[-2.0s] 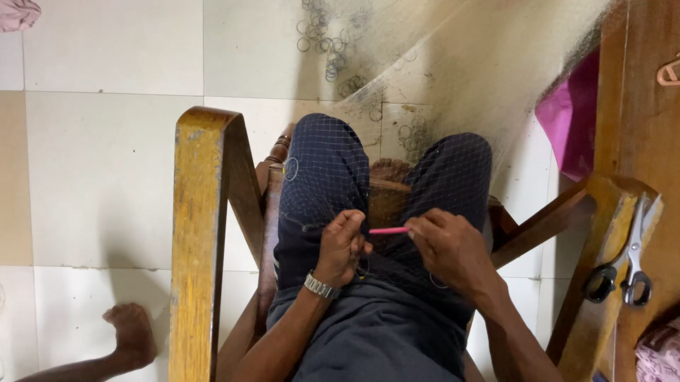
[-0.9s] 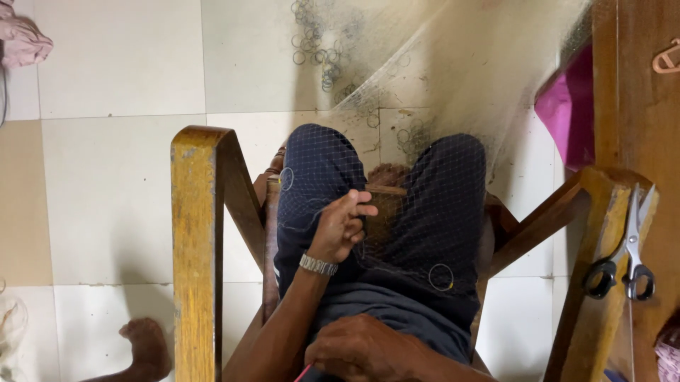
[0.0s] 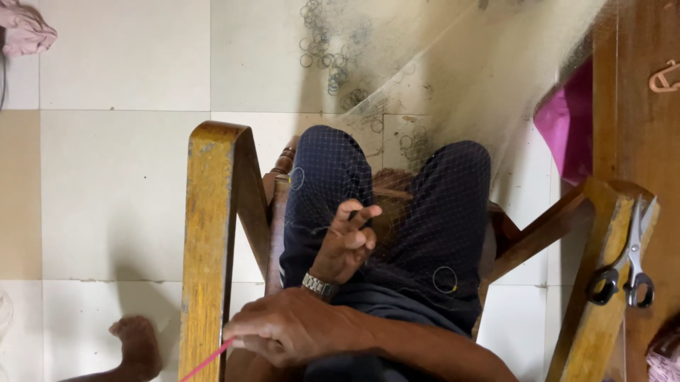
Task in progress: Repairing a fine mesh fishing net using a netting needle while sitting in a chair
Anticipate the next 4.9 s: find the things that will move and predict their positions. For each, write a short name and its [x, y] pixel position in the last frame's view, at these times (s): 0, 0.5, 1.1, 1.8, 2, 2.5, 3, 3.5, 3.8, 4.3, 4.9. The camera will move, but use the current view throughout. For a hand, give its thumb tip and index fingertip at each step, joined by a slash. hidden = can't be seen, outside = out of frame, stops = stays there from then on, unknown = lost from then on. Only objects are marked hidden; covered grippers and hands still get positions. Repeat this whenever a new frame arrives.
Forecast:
pink netting needle: [218, 353] [311, 225] [402, 191] [392, 194] [391, 193] [391, 192] [337, 219] [333, 313] [318, 378] [293, 372] [298, 340]
left hand: [363, 235]/[358, 210] [344, 213]/[371, 219] [356, 205]/[363, 209] [357, 205]/[364, 207] [358, 205]/[365, 207] [361, 205]/[366, 209] [364, 209]/[367, 207] [355, 220]/[360, 216] [352, 210]/[361, 214] [358, 208]/[353, 210] [366, 227]/[357, 222]
right hand: [236, 342]/[227, 344] [337, 217]/[330, 216] [420, 191]/[408, 187] [410, 187]/[401, 186] [412, 190]/[399, 187] [409, 186]/[398, 184] [343, 223]/[342, 208] [327, 324]/[317, 325] [322, 368]/[305, 359] [305, 355]/[288, 353] [309, 321]/[297, 320]

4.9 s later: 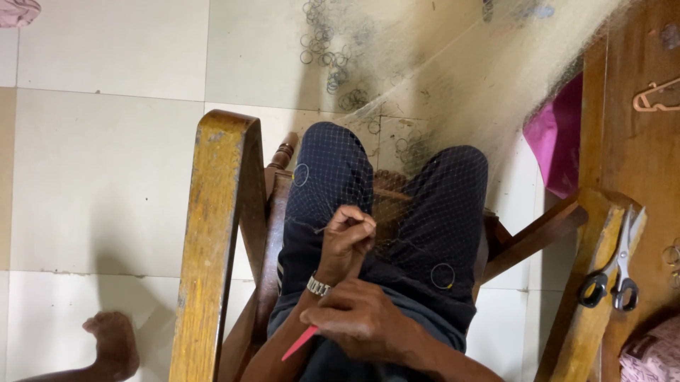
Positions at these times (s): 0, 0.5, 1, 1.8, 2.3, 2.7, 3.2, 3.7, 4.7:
pink netting needle: [306, 336] [305, 342] [301, 345] [268, 365] [250, 369] [214, 343] [232, 353] [212, 355] [282, 238]
fine mesh fishing net: [452, 101] [448, 101] [450, 101] [448, 100] [443, 100] stops
left hand: [370, 226]/[361, 221] [355, 218]/[343, 215] [348, 223]/[338, 217] [359, 227]/[354, 222] [356, 219]/[352, 216] [363, 217]/[354, 211] [360, 218]/[352, 212] [357, 224]/[350, 217] [363, 216]/[359, 215]
right hand: [317, 318]/[305, 317] [311, 331]/[299, 321] [311, 331]/[298, 324] [279, 349]/[265, 345] [262, 352]/[251, 346] [232, 330]/[222, 321] [241, 347]/[229, 333] [227, 342]/[218, 335] [296, 233]/[294, 231]

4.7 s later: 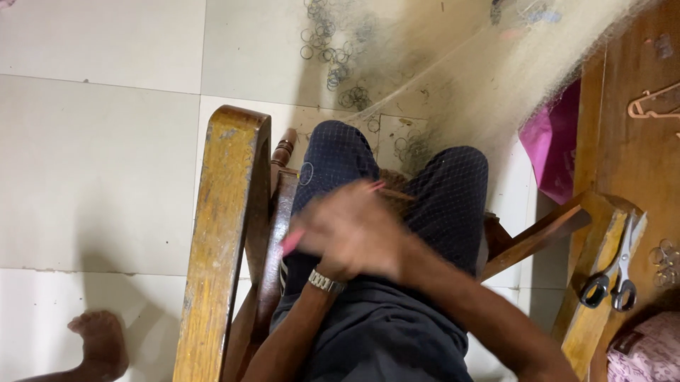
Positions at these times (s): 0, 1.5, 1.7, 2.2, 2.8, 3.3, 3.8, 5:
pink netting needle: [295, 239] [386, 209] [397, 219] [400, 224] [351, 201] [416, 196] [394, 256] hidden
fine mesh fishing net: [453, 100] [463, 105] [461, 102] [461, 101] [457, 100] [459, 104] [463, 104] [468, 105]
left hand: [371, 217]/[368, 215] [375, 211]/[372, 209] [373, 210]/[370, 208] [374, 211]/[371, 209] [379, 214]/[374, 217] [384, 213]/[380, 212] [385, 214]/[382, 215] [372, 229]/[370, 228]
right hand: [310, 234]/[308, 232] [406, 223]/[392, 199] [411, 228]/[398, 214] [412, 233]/[403, 221] [361, 200]/[359, 202] [417, 194]/[408, 199] [400, 247]/[376, 239] [303, 379]/[273, 365]

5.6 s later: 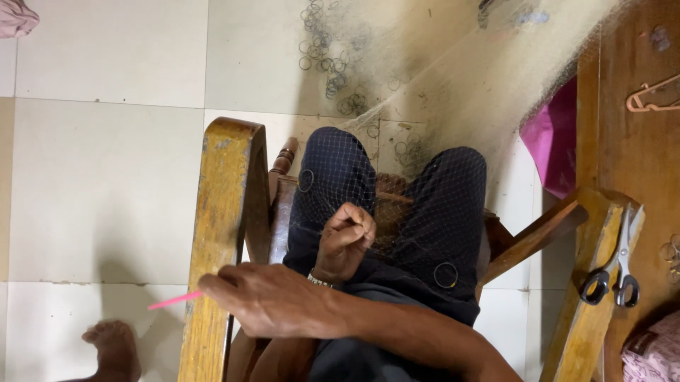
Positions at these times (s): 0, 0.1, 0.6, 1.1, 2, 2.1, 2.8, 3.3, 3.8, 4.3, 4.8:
pink netting needle: [189, 296] [191, 288] [394, 199] [391, 208] [296, 296] [317, 296] [301, 308] [325, 315] [333, 312] [351, 307] [313, 317]
fine mesh fishing net: [450, 104] [451, 105] [445, 99] [447, 99] [452, 102] [452, 103] [456, 105] [467, 108] [470, 110] [476, 114] [464, 111]
left hand: [362, 228]/[359, 225] [359, 228]/[358, 225] [348, 203]/[356, 216] [350, 203]/[359, 215] [328, 222]/[330, 226] [359, 209]/[359, 221] [360, 205]/[363, 213] [366, 181]/[372, 184] [359, 187]/[360, 195] [389, 191]/[378, 181] [370, 218]/[352, 212]
right hand: [228, 295]/[213, 293] [227, 288]/[217, 287] [413, 206]/[400, 201] [407, 211]/[398, 208] [318, 265]/[314, 270] [310, 296]/[308, 301] [293, 306]/[290, 308] [328, 312]/[310, 320] [337, 315]/[315, 320] [350, 312]/[331, 319] [330, 301]/[323, 307]

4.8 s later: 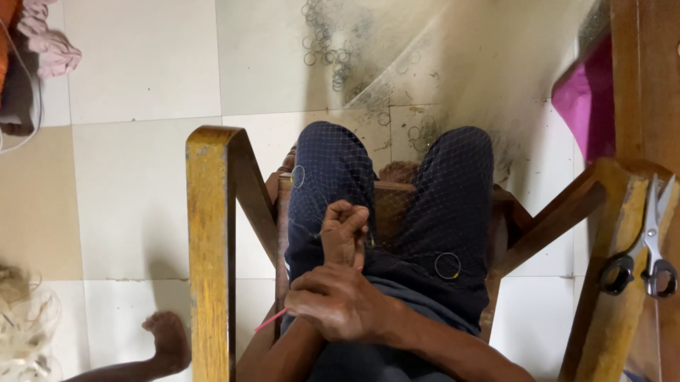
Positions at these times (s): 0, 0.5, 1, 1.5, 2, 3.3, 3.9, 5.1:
pink netting needle: [278, 315] [367, 198] [365, 193] [361, 191] [360, 182] [360, 178] [357, 163] [234, 293]
fine mesh fishing net: [455, 90] [436, 85] [434, 85] [425, 86] [426, 87] [439, 90] [441, 87] [455, 96]
left hand: [365, 212]/[347, 207] [367, 209]/[348, 212] [365, 204]/[346, 210] [358, 199]/[337, 205] [357, 197]/[333, 199] [361, 203]/[352, 189] [365, 198]/[355, 192] [374, 182]/[362, 177]
right hand: [296, 300]/[290, 306] [366, 200]/[357, 203] [368, 198]/[371, 192] [361, 196]/[369, 195] [358, 187]/[366, 189] [362, 184]/[379, 185] [352, 172]/[339, 160] [248, 284]/[247, 284]

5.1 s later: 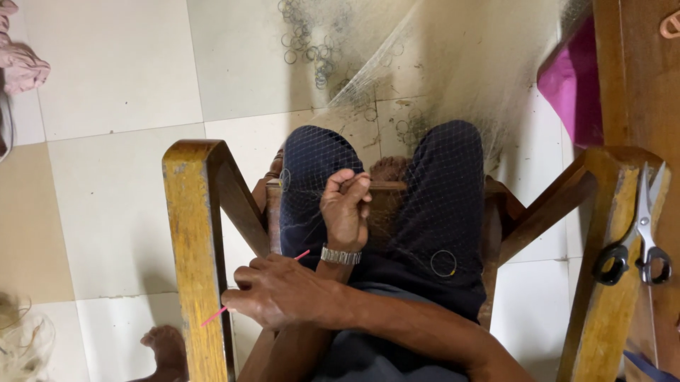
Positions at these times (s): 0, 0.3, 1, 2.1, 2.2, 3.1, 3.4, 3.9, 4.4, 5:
pink netting needle: [225, 310] [224, 316] [226, 315] [351, 212] [350, 209] [343, 203] [318, 185] [148, 306] [160, 322] [181, 341]
fine mesh fishing net: [441, 88] [440, 86] [436, 85] [403, 81] [400, 79] [400, 79] [420, 82] [426, 86] [432, 89] [440, 90]
left hand: [364, 182]/[351, 177] [364, 189]/[350, 177] [357, 202]/[342, 198] [350, 219]/[332, 224] [349, 217]/[331, 222] [348, 213]/[331, 213] [361, 214]/[354, 199] [355, 219]/[351, 215] [354, 224]/[343, 219] [355, 220]/[350, 210]
right hand: [239, 299]/[238, 299] [244, 304]/[236, 305] [249, 303]/[240, 304] [354, 218]/[358, 210] [353, 214]/[359, 205] [347, 209]/[351, 202] [319, 200]/[306, 185] [178, 300]/[152, 292] [184, 309]/[180, 312] [211, 314]/[191, 324]

